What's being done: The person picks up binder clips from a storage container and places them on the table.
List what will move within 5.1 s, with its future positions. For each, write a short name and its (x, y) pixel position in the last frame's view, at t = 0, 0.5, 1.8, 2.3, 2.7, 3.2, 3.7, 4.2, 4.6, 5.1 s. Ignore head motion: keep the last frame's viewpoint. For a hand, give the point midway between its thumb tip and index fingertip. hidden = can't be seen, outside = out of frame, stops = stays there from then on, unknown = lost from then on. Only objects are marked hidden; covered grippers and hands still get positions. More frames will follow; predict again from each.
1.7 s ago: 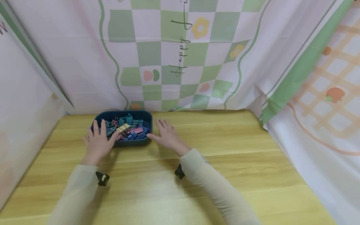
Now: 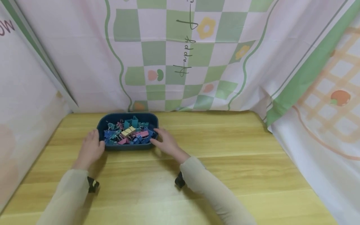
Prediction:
dark blue storage container: (128, 131) (132, 140) (136, 152) stops
pink binder clip: (144, 134) (144, 134) (144, 134) (144, 134) (152, 158) (153, 155) (155, 152) (168, 134) (178, 132) (180, 135)
left hand: (107, 134) (112, 144) unknown
right hand: (160, 133) (167, 143) (168, 142) (157, 145) (157, 148) (159, 148) (162, 143) (180, 124) (191, 125) (195, 129)

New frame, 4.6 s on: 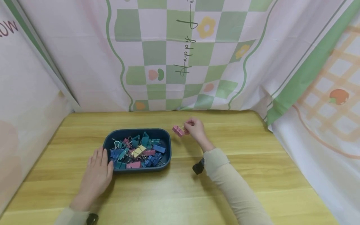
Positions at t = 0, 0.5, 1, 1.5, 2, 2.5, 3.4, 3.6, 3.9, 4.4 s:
right hand: (192, 124) (195, 129) (196, 131) (198, 134) (198, 135) (199, 124) (170, 133) (167, 137) (166, 140) (165, 144)

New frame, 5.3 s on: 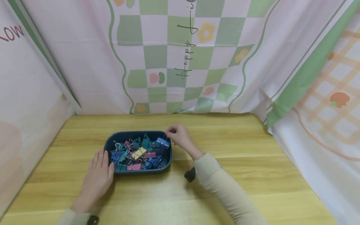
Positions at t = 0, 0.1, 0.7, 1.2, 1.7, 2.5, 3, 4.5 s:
blue binder clip: (163, 143) (165, 139) (187, 128) (195, 133) (196, 137) stops
right hand: (173, 133) (177, 130) (201, 121) (210, 129) (211, 134) (212, 137) (216, 132) (154, 148)

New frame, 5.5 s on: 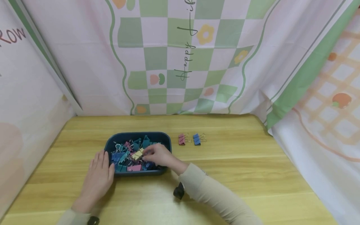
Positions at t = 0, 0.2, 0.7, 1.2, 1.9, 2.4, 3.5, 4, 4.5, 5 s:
yellow binder clip: (138, 154) (138, 153) (141, 150) (153, 138) (183, 123) (201, 125) (210, 138) stops
right hand: (150, 156) (151, 154) (156, 148) (169, 132) (198, 118) (216, 120) (224, 132) (225, 129) (213, 119) (184, 124)

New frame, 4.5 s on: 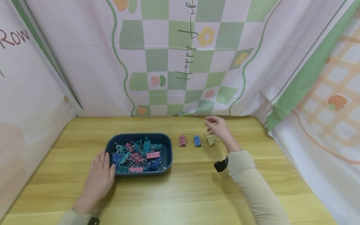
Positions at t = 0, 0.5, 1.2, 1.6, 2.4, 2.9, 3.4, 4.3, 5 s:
pink binder clip: (153, 155) (153, 155) (153, 155) (153, 155) (156, 154) (165, 142) (186, 131) (215, 126) (225, 132)
right hand: (213, 120) (185, 125) (161, 144) (159, 148) (162, 145) (175, 133) (197, 122) (230, 119) (241, 128)

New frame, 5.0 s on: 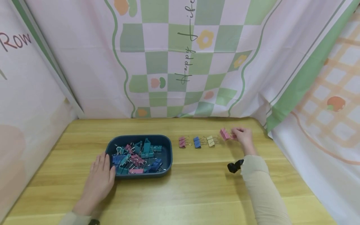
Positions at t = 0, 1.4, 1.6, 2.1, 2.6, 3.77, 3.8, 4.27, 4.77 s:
right hand: (240, 129) (242, 139) (243, 137) (234, 118) (202, 119) (165, 159) (165, 160) (163, 160) (160, 155)

